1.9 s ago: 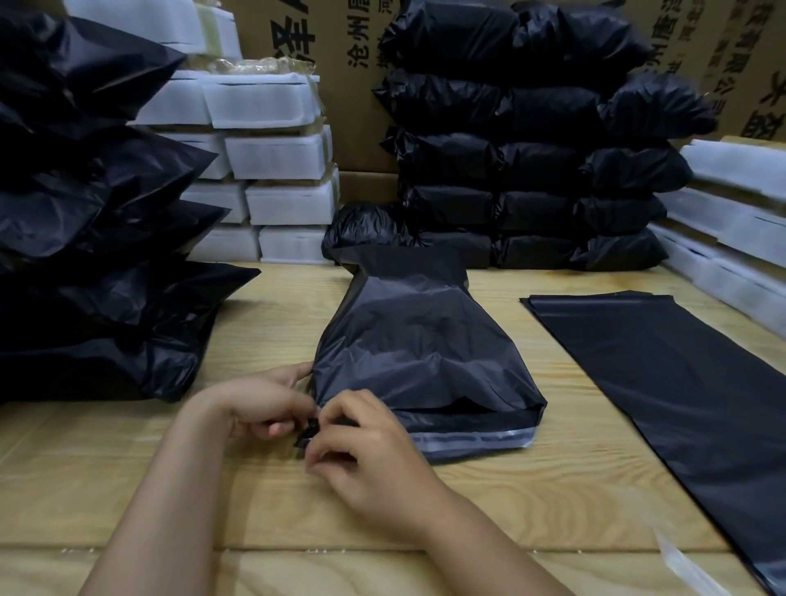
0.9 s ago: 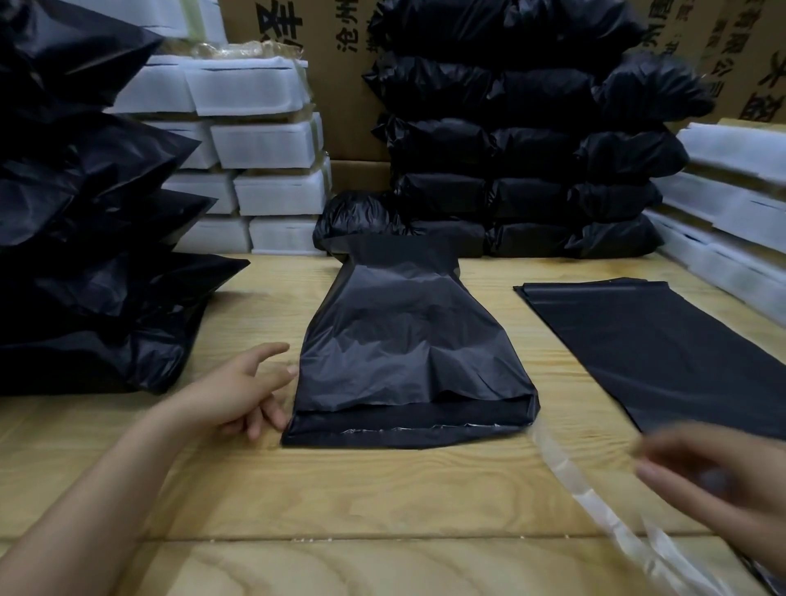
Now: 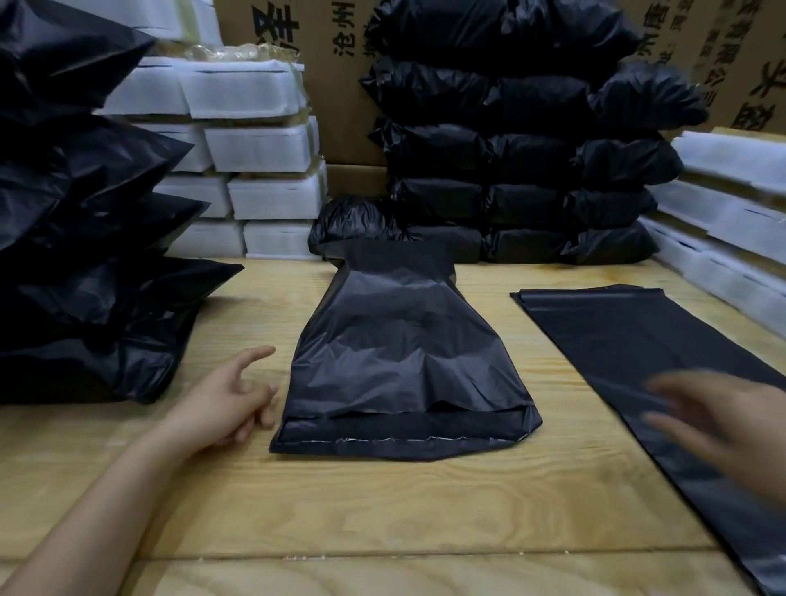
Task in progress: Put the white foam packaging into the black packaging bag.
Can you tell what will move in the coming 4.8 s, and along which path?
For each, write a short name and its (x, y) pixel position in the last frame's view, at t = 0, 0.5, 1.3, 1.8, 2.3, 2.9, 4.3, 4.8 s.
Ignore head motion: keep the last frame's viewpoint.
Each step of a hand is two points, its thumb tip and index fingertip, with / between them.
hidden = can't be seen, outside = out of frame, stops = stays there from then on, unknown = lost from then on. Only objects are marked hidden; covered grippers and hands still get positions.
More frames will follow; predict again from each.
black plastic mailer bag: (400, 350) (399, 353) (399, 313) (397, 327) (395, 321) (392, 317) (390, 315) (357, 301)
left hand: (275, 387)/(276, 342) (298, 363)/(334, 331) (293, 284)/(304, 320) (305, 308)/(300, 350) (276, 297)/(268, 290) (379, 288)/(380, 264) (339, 295)/(332, 322) (327, 265)/(331, 284)
right hand: (642, 437)/(638, 400) (513, 364)/(471, 351) (497, 280)/(497, 313) (468, 310)/(464, 325) (510, 292)/(515, 303) (404, 289)/(408, 260) (438, 287)/(432, 295) (355, 363)/(380, 265)

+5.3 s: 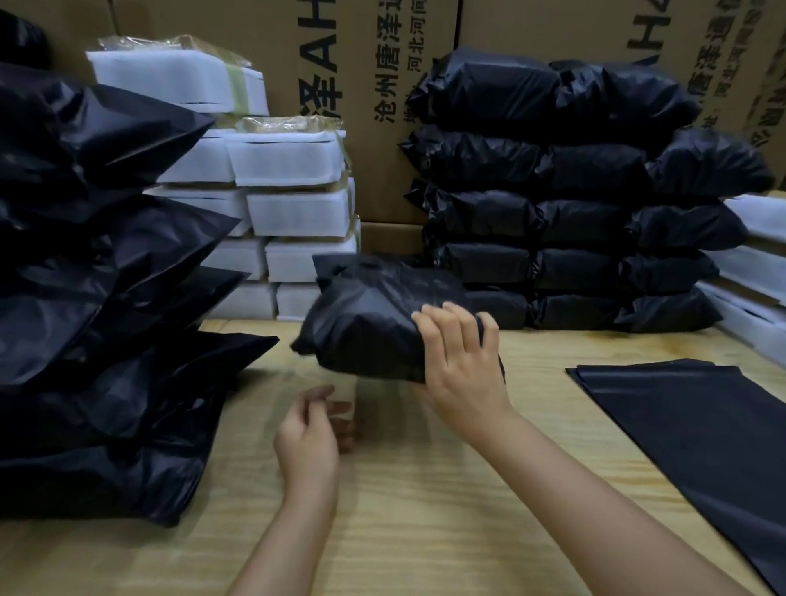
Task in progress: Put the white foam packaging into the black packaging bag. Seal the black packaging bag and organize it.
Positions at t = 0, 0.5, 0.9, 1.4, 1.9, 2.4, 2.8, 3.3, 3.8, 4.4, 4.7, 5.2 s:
black plastic mailer bag: (387, 320) (393, 232) (398, 230) (379, 245) (382, 251) (381, 249) (388, 251) stops
black plastic mailer bag: (703, 436) (703, 436) (703, 436) (703, 436) (703, 436) (703, 436) (703, 436) (709, 439) (710, 459) (482, 481) (453, 463) (446, 448)
translucent adhesive backing strip: hidden hidden hidden hidden hidden hidden hidden hidden hidden outside (467, 588) (456, 560)
left hand: (311, 397)/(335, 390) (325, 400)/(343, 395) (327, 400)/(345, 396) (329, 402)/(347, 395) (330, 403)/(350, 397) (329, 399)/(350, 395) (339, 403)/(357, 400) (338, 415)/(359, 410) (340, 410)/(360, 404) (383, 426)/(396, 422) (394, 445)/(396, 429) (428, 466)/(423, 460)
right hand: (423, 350)/(428, 308) (411, 295)/(442, 253) (407, 293)/(440, 254) (410, 290)/(393, 239) (410, 271)/(382, 233) (365, 289)/(386, 232) (471, 354)/(487, 303) (685, 437)/(693, 433) (617, 443)/(618, 443) (400, 386)/(418, 370) (403, 373)/(411, 350) (474, 450)/(481, 410)

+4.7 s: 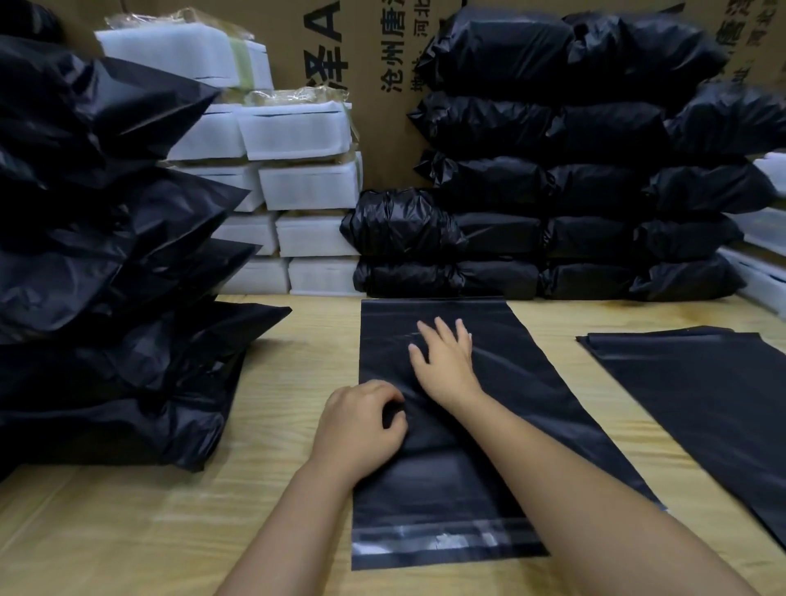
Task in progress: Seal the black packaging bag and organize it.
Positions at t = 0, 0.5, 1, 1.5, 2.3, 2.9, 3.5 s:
black plastic mailer bag: (461, 424) (453, 409) (453, 404) (456, 405) (465, 396) (477, 384) (459, 370)
translucent adhesive backing strip: (473, 537) (462, 511) (464, 510) (469, 510) (484, 507) (498, 477) hidden
left hand: (402, 406)/(405, 392) (435, 424)/(430, 419) (460, 449)/(455, 447) (438, 380)/(434, 396) (397, 409)/(405, 400) (460, 406)/(486, 380) (406, 398)/(421, 368)
right hand: (412, 340)/(420, 319) (480, 411)/(489, 376) (479, 405)/(476, 396) (488, 430)/(475, 420) (509, 398)/(501, 385) (494, 401)/(481, 375) (339, 226)/(350, 189)

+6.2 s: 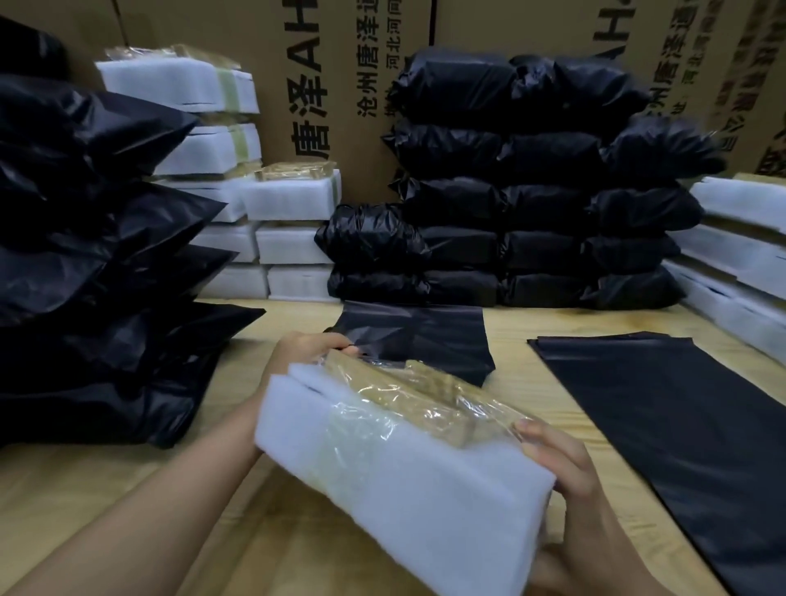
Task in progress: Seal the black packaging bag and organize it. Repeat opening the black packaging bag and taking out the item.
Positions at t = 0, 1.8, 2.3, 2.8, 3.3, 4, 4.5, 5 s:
black plastic mailer bag: hidden (420, 320) (328, 373) (386, 404) (414, 335) (404, 335) (399, 337) (395, 326)
white foam package with wooden item: hidden (437, 404) (450, 387) (480, 369) (418, 447) (439, 443) (433, 448) (430, 417)

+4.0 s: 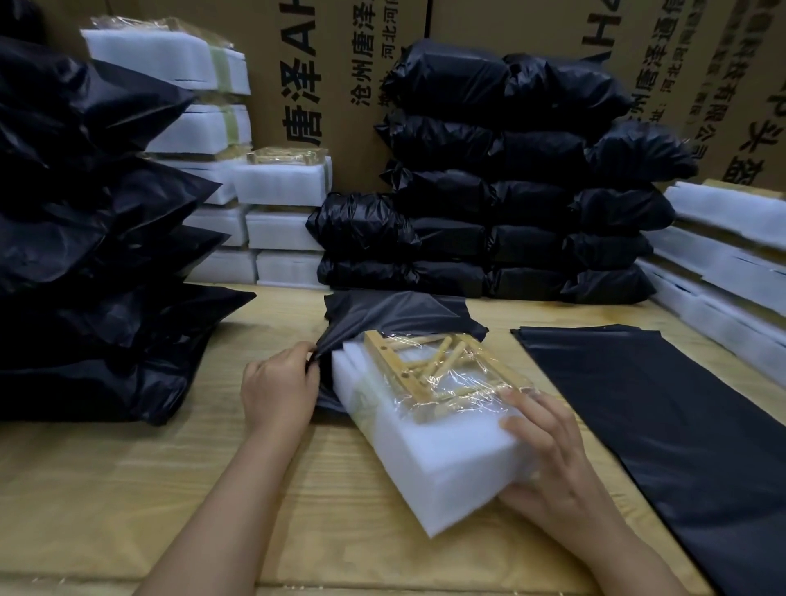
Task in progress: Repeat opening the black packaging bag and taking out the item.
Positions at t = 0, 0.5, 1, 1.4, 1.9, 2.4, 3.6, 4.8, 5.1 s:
black plastic mailer bag: (395, 320) (391, 321) (388, 310) (377, 309) (355, 330) (391, 311) (377, 310) (396, 323) (401, 323)
white foam package with wooden item: (430, 420) (424, 425) (422, 395) (421, 362) (408, 335) (384, 369) (388, 372) (394, 356) (404, 350)
left hand: (307, 365)/(308, 353) (315, 354)/(318, 341) (320, 363)/(315, 376) (339, 361)/(323, 352) (436, 432)/(431, 412) (458, 487)/(433, 437) (419, 413)/(417, 438) (454, 468)/(437, 414) (404, 368)/(395, 379)
right hand: (488, 461)/(499, 415) (475, 468)/(489, 420) (468, 452)/(483, 387) (453, 426)/(459, 354) (435, 388)/(444, 317) (414, 429)/(415, 360) (419, 298)/(421, 304) (379, 367)/(382, 370) (413, 367)/(424, 378)

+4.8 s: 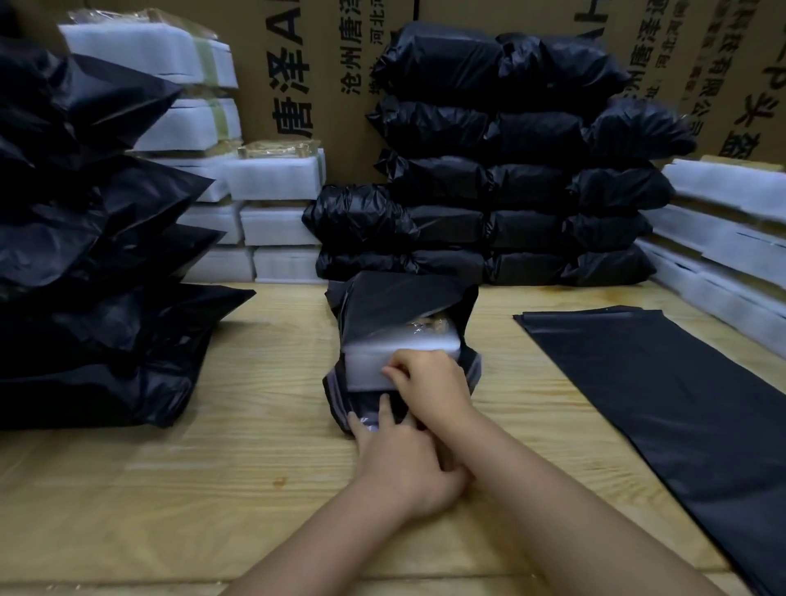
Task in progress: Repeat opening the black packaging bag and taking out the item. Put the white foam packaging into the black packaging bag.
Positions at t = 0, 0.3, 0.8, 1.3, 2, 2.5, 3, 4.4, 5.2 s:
black plastic mailer bag: (399, 313) (405, 313) (407, 321) (401, 343) (399, 353) (401, 345) (400, 356) (402, 357) (404, 362)
translucent adhesive backing strip: hidden hidden (416, 420) (416, 443) (403, 454) (404, 456) (404, 456) (447, 448) (348, 458)
left hand: (465, 456)/(445, 403) (410, 359)/(401, 370) (401, 378)/(389, 366) (377, 385)/(375, 393) (384, 378)/(372, 372) (385, 339)/(400, 338) (389, 377)/(380, 341) (300, 438)/(293, 377) (297, 435)/(305, 383)
right hand: (385, 359)/(388, 361) (418, 357)/(430, 368) (423, 380)/(426, 352) (436, 389)/(442, 392) (416, 395)/(419, 421) (424, 353)/(439, 374) (395, 387)/(408, 349) (335, 398)/(332, 387) (335, 480)/(342, 478)

